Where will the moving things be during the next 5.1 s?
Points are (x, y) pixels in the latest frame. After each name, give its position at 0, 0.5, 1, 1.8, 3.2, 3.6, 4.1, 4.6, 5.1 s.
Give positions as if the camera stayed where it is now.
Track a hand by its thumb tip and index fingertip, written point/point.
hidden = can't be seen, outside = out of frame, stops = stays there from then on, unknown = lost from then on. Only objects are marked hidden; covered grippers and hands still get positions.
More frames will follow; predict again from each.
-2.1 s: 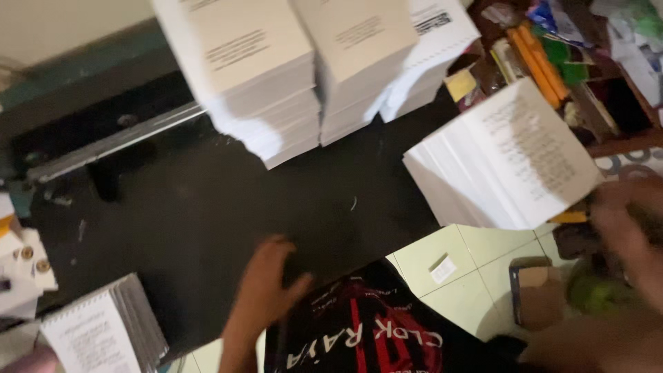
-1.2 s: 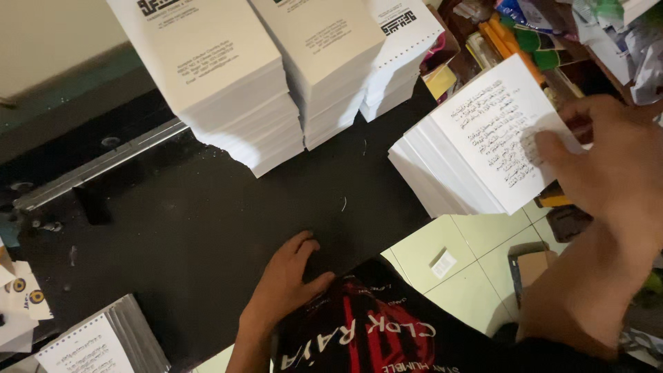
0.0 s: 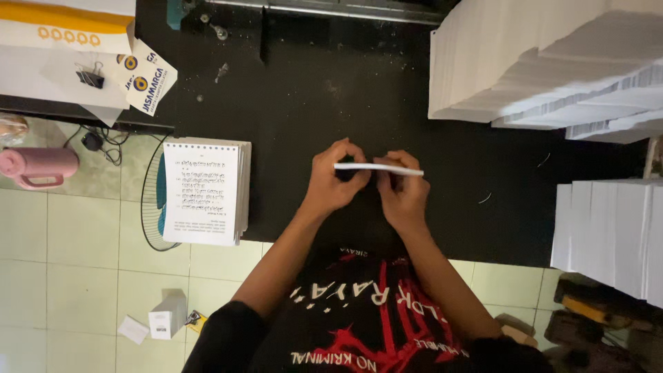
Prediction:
bundle of printed pages with Arabic text: (378, 169) (344, 132) (303, 64) (290, 38) (289, 38) (309, 78) (329, 176) (246, 202) (172, 203)
left hand: (373, 176)/(362, 170) (347, 161)/(343, 150) (323, 203)/(310, 179) (326, 206)/(312, 180) (338, 210)/(324, 188) (334, 210)/(327, 189) (249, 216)/(296, 189) (245, 275)/(193, 234) (226, 225)/(165, 216)
right hand: (383, 177)/(390, 163) (367, 178)/(394, 140) (318, 100)/(339, 74) (301, 65)/(327, 40) (302, 65)/(327, 38) (324, 129)/(360, 83) (338, 221)/(381, 154) (296, 207)/(287, 182) (334, 205)/(323, 191)

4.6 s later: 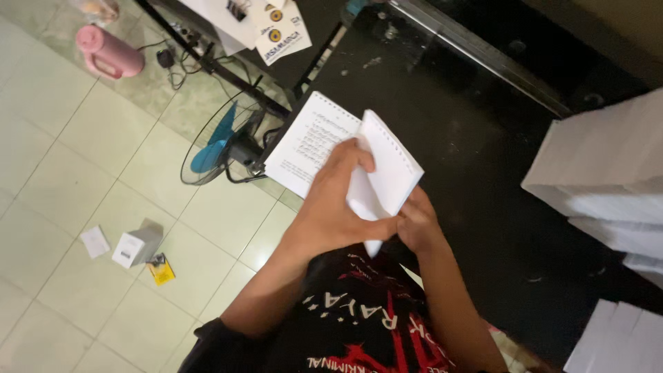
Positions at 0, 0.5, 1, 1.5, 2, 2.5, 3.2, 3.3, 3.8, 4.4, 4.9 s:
bundle of printed pages with Arabic text: (383, 176) (321, 143) stops
bundle of printed pages with bold heading: hidden hidden hidden outside outside (650, 344) (514, 230) (511, 226) (508, 232) (502, 221) (477, 160)
left hand: (402, 231)/(369, 177) (352, 186)/(312, 152) (372, 188)/(338, 142) (469, 267)/(475, 226) (468, 268)/(475, 225) (482, 269)/(486, 227) (508, 233)/(519, 226) (502, 232)/(512, 217) (499, 228)/(496, 222) (473, 217)/(477, 212) (452, 187)/(454, 172)
right hand: (400, 203)/(393, 179) (420, 219)/(412, 203) (501, 345)/(479, 322) outside outside unknown

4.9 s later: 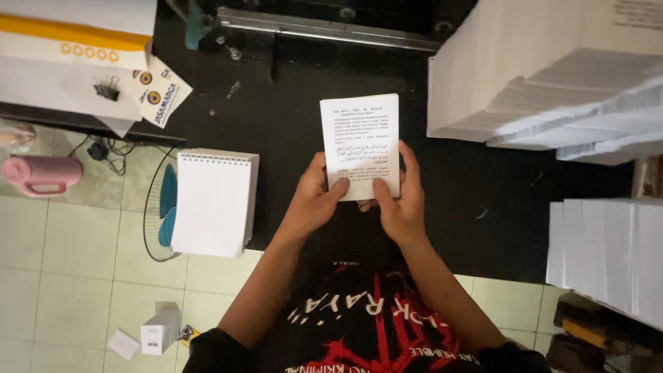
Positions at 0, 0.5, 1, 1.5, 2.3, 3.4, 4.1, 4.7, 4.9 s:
bundle of printed pages with bold heading: (360, 146) (334, 156) (379, 176) (376, 163) (377, 215) (303, 72) (299, 60) stops
left hand: (348, 184)/(345, 168) (295, 163)/(256, 135) (348, 176)/(351, 174) (343, 175)/(344, 168) (339, 198)/(353, 190) (328, 235)/(315, 207) (328, 237)/(316, 209) stops
right hand: (383, 187)/(405, 151) (371, 191)/(381, 154) (406, 188)/(412, 175) (398, 181)/(400, 178) (412, 241)/(403, 193) (313, 102)/(336, 84) (308, 84)/(326, 62) stops

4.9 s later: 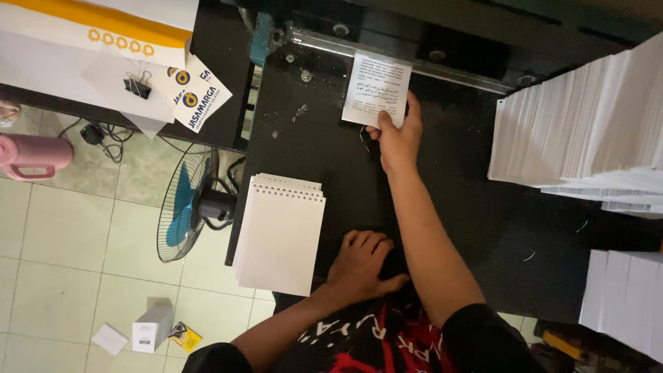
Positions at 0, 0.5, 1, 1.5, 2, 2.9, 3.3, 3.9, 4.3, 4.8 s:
bundle of printed pages with bold heading: (376, 89) (378, 90) (452, 190) (570, 245) (479, 329) (291, 252) (308, 243) stops
left hand: (407, 284)/(392, 252) (405, 283)/(392, 253) (418, 276)/(398, 227) (456, 328)/(453, 329) outside/(497, 310) (333, 261)/(282, 252) (427, 278)/(402, 239) (504, 310)/(503, 277) (502, 309)/(498, 274) (498, 303)/(498, 265)
right hand: (385, 119)/(405, 98) (386, 119)/(412, 100) (451, 239)/(496, 204) (557, 295)/(621, 267) (493, 339)/(503, 282) (414, 273)/(407, 257) outside outside outside outside

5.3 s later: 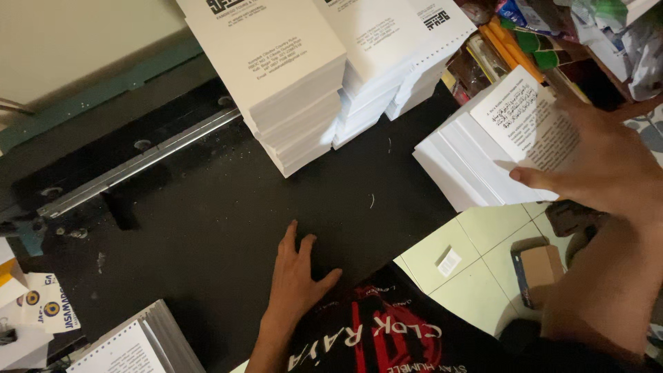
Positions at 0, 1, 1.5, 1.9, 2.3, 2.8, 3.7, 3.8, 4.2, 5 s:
bundle of printed pages with mixed text: (528, 130) (623, 94) (270, 244) (253, 241) (260, 247) (262, 240) (248, 248) (242, 249) (248, 246) (241, 275)
left hand: (340, 277)/(317, 244) (334, 279)/(319, 244) (258, 273)/(263, 269) (236, 270)/(230, 262) (240, 264)/(236, 266) (241, 263)/(237, 257) (228, 279)/(228, 268) (230, 272)/(226, 268) (233, 273)/(224, 273) (215, 297)/(220, 291)
right hand: (519, 182)/(553, 104) (587, 167)/(568, 161) (282, 274)/(277, 212) (271, 243)/(269, 240) (263, 245)/(263, 240) (268, 243)/(269, 239) (269, 247)/(266, 242) (262, 247)/(259, 243) (268, 246)/(267, 240) (260, 263)/(249, 220)

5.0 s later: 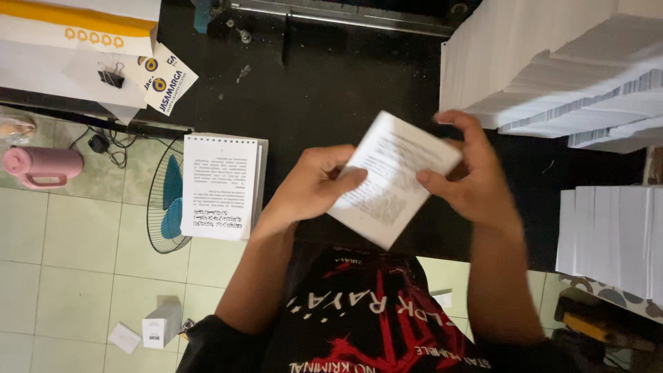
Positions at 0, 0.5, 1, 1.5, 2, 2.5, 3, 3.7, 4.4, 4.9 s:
bundle of printed pages with mixed text: (392, 179) (347, 140) (317, 70) (310, 45) (311, 44) (311, 43) (310, 46) (344, 169) (242, 240) (231, 174)
left hand: (363, 179)/(370, 178) (332, 148)/(335, 146) (343, 204)/(327, 177) (346, 211)/(335, 182) (348, 203)/(340, 181) (347, 204)/(340, 183) (352, 215)/(340, 187) (288, 221)/(328, 165) (261, 305)/(233, 257) (265, 202)/(220, 183)
right hand: (421, 182)/(435, 140) (366, 183)/(388, 147) (332, 104)/(356, 79) (321, 71)/(346, 51) (320, 70)/(347, 49) (320, 71)/(348, 51) (320, 74)/(347, 52) (367, 216)/(405, 159) (333, 217)/(324, 187) (393, 223)/(383, 220)

